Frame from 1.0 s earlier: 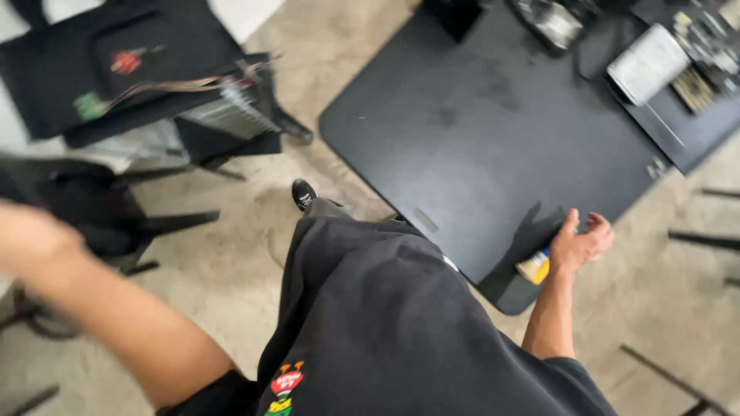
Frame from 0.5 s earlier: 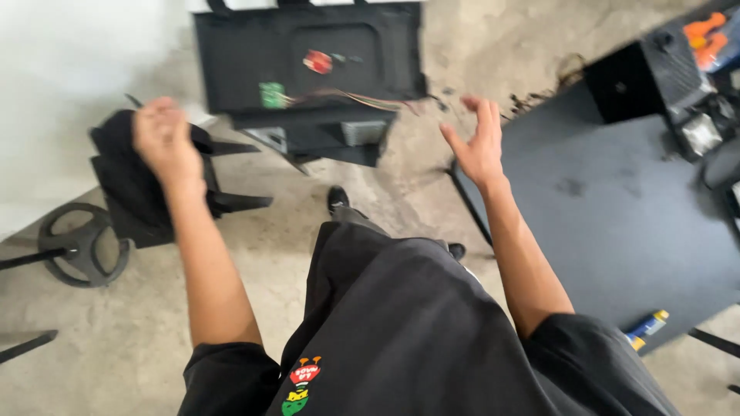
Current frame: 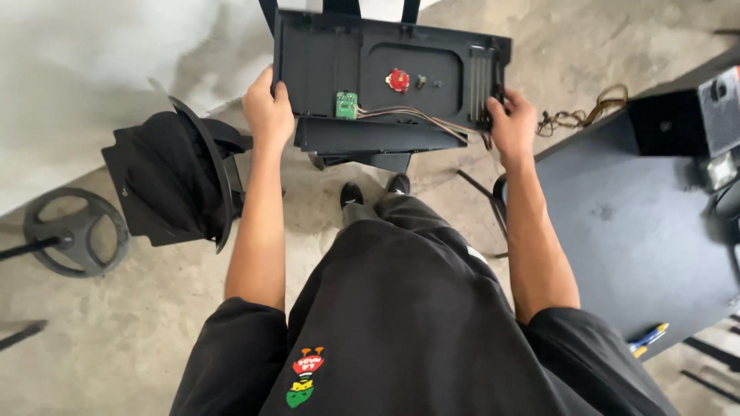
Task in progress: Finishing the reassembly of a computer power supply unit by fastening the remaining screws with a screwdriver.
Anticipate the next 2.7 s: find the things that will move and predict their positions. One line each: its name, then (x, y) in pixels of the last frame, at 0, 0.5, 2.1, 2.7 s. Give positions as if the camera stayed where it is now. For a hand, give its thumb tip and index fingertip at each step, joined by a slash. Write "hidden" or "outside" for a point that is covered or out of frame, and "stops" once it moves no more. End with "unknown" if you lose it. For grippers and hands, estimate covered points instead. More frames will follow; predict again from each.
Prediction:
black computer front panel with wires: (391, 72) (492, 119) (584, 317) (612, 346)
black metal computer case: (376, 134) (376, 134) (660, 316) outside
left hand: (279, 78)/(283, 59) (369, 116)/(376, 108) outside outside
right hand: (491, 100)/(496, 92) (564, 186)/(561, 177) (562, 383)/(552, 376) (569, 404)/(559, 393)

